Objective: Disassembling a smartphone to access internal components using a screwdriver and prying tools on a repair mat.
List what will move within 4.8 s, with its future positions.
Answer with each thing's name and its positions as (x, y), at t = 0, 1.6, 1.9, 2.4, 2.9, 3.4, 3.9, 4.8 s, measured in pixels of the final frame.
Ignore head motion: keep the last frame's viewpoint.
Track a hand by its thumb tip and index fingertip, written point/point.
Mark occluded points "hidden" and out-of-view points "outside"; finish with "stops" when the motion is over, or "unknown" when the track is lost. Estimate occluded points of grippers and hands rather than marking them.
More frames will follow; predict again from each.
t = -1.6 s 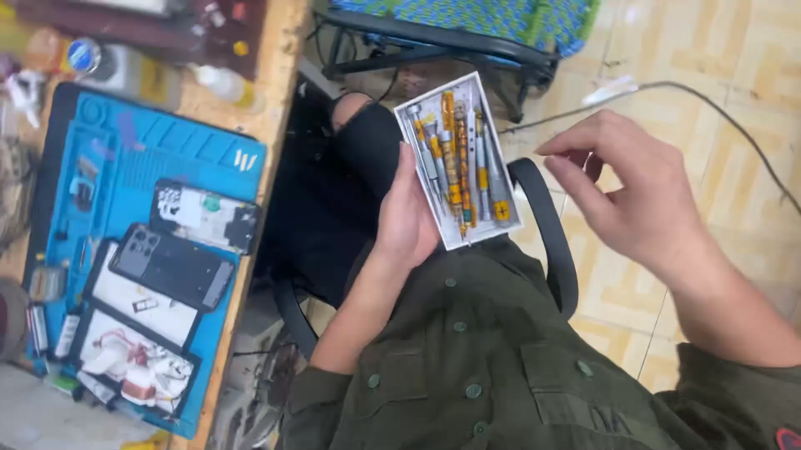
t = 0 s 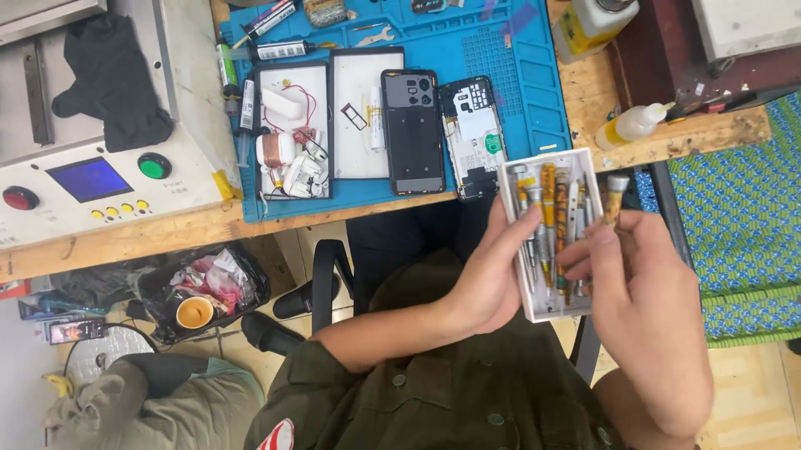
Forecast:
white box of screwdrivers: (556, 233) outside stops
orange patterned precision screwdriver: (609, 215) (752, 140) (524, 54) (492, 43) (488, 42) (481, 53) (485, 59) (475, 67)
left hand: (531, 212)/(539, 185) (473, 185)/(477, 181) (466, 174)/(468, 171) (469, 173)/(470, 164) (470, 173)/(470, 163) (466, 171)/(469, 168) (469, 171)/(467, 174) (415, 36)/(452, 20)
right hand: (596, 231)/(595, 239) (758, 128)/(710, 134) (518, 60)/(537, 24) (499, 55)/(511, 18) (492, 54)/(503, 21) (470, 77)/(491, 31) (479, 79)/(490, 33) (491, 85)/(484, 56)

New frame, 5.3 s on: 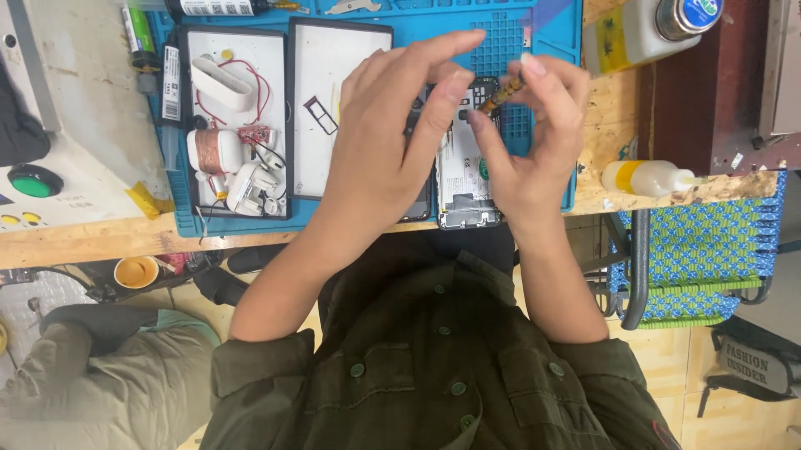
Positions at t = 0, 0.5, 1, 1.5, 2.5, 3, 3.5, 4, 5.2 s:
orange patterned precision screwdriver: (501, 95) (566, 88) (553, 80) (551, 84) (522, 102) (548, 89) (514, 102) (526, 87) (467, 81)
left hand: (458, 87)/(477, 42) (479, 121)/(462, 120) (317, 103)/(319, 102) (315, 104)/(314, 103) (300, 84)/(305, 91) (532, 88)/(576, 2) (523, 87)/outside (485, 60)/(490, 22) (291, 87)/(298, 107)
right hand: (485, 105)/(527, 65) (535, 96)/(644, 59) (531, 92)/(598, 51) (534, 93)/(604, 55) (518, 126)/(557, 84) (549, 139)/(552, 83) (559, 154)/(550, 91) (510, 98)/(559, 62) (456, 98)/(495, 48)

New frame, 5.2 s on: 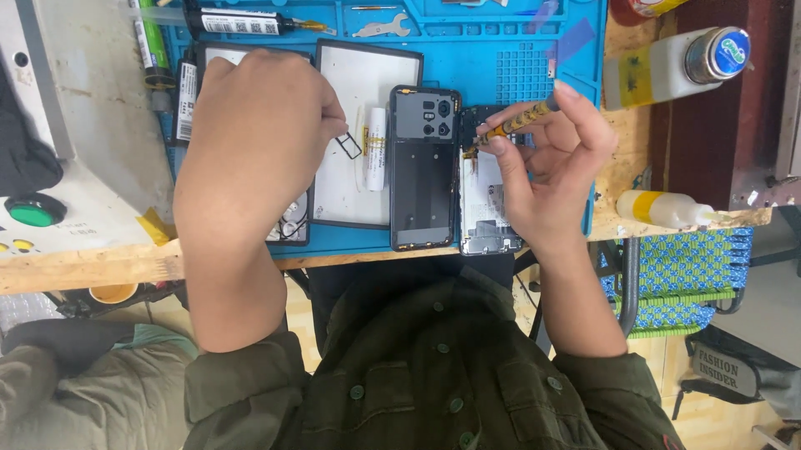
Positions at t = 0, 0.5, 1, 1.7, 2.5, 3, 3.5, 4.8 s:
orange patterned precision screwdriver: (517, 121) (517, 124) (491, 152) (509, 153) (518, 154) (511, 155) (523, 127) (602, 97)
left hand: (321, 112)/(326, 133) (324, 119)/(325, 149) (386, 103)/(380, 78) (530, 161)/(555, 125) (503, 200)/(561, 72) (442, 171)/(529, 67) (437, 141)/(486, 92) (359, 107)/(341, 112)
right hand: (498, 134)/(555, 95) (495, 138)/(555, 102) (484, 158)/(507, 144) (515, 189)/(513, 143) (526, 178)/(530, 138) (511, 165)/(531, 136) (501, 145)/(569, 94) (563, 113)/(651, 75)

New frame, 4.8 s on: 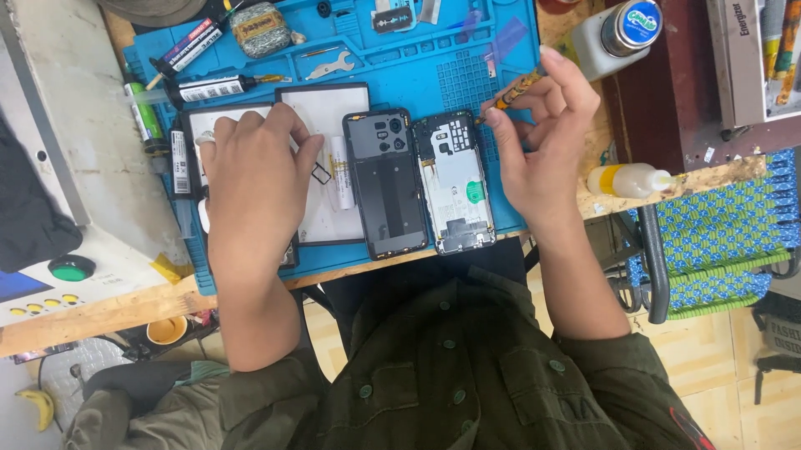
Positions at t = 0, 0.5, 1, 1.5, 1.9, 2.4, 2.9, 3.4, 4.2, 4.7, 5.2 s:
orange patterned precision screwdriver: (516, 90) (493, 113) (496, 131) (496, 134) (493, 135) (492, 136) (498, 133) (525, 99) (520, 86) (516, 84) (496, 99)
left hand: (317, 139)/(303, 146) (323, 113)/(301, 128) (499, 140)/(510, 119) (466, 148)/(497, 65) (426, 142)/(475, 28) (431, 149)/(494, 59) (441, 140)/(496, 51) (438, 129)/(456, 76) (315, 144)/(304, 149) (312, 145)/(306, 153) (311, 127)/(308, 114)
right hand: (491, 110)/(546, 64) (469, 127)/(506, 90) (504, 135)/(499, 98) (513, 148)/(504, 100) (507, 160)/(497, 111) (508, 154)/(504, 105) (516, 146)/(519, 105) (513, 112)/(561, 68) (507, 97)/(562, 55) (507, 95)/(561, 50) (481, 105)/(516, 64)

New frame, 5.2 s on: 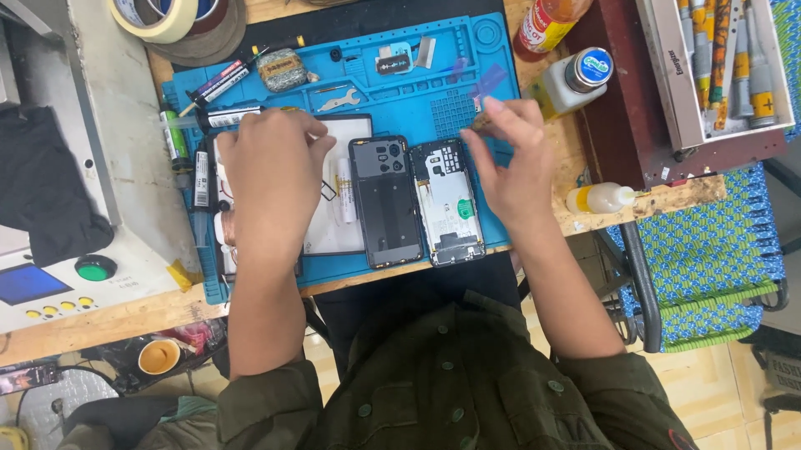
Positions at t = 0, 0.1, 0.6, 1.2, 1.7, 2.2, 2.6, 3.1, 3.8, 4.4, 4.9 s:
orange patterned precision screwdriver: (479, 121) (472, 126) (473, 128) (469, 131) (473, 130) (514, 111) (485, 112) (465, 122) (456, 128) (473, 127) (461, 138)
left hand: (321, 145)/(319, 135) (339, 128)/(336, 112) (436, 154)/(471, 63) (421, 161)/(455, 59) (421, 151)/(449, 59) (455, 156)/(449, 139) (366, 141)/(361, 140) (308, 159)/(311, 157) (458, 141)/(480, 88) (446, 145)/(459, 88) (408, 157)/(451, 67)
right hand: (467, 128)/(493, 92) (461, 129)/(482, 99) (486, 145)/(486, 99) (483, 156)/(478, 105) (477, 140)/(486, 105) (487, 125)/(559, 84) (466, 130)/(510, 85) (448, 140)/(472, 97) (472, 150)/(465, 109) (495, 161)/(490, 96) (478, 171)/(471, 118)

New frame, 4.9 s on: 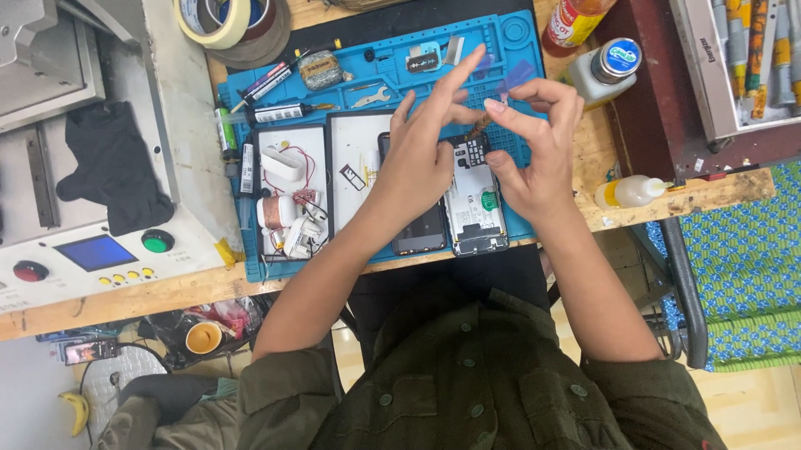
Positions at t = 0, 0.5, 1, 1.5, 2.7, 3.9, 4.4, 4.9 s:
orange patterned precision screwdriver: (481, 125) (477, 123) (518, 110) (473, 109) (439, 135) (453, 127) (443, 127) (455, 123)
left hand: (432, 147)/(472, 59) (416, 139)/(458, 73) (474, 152)/(465, 146) (361, 131)/(346, 157) (419, 134)/(423, 98) (466, 149)/(473, 89) (470, 138)/(452, 125) (421, 147)/(436, 58)
right hand: (496, 156)/(491, 106) (466, 140)/(485, 102) (491, 127)/(557, 82) (461, 128)/(489, 80) (430, 160)/(434, 116) (452, 167)/(455, 98) (451, 163)/(448, 102) (462, 133)/(466, 92)

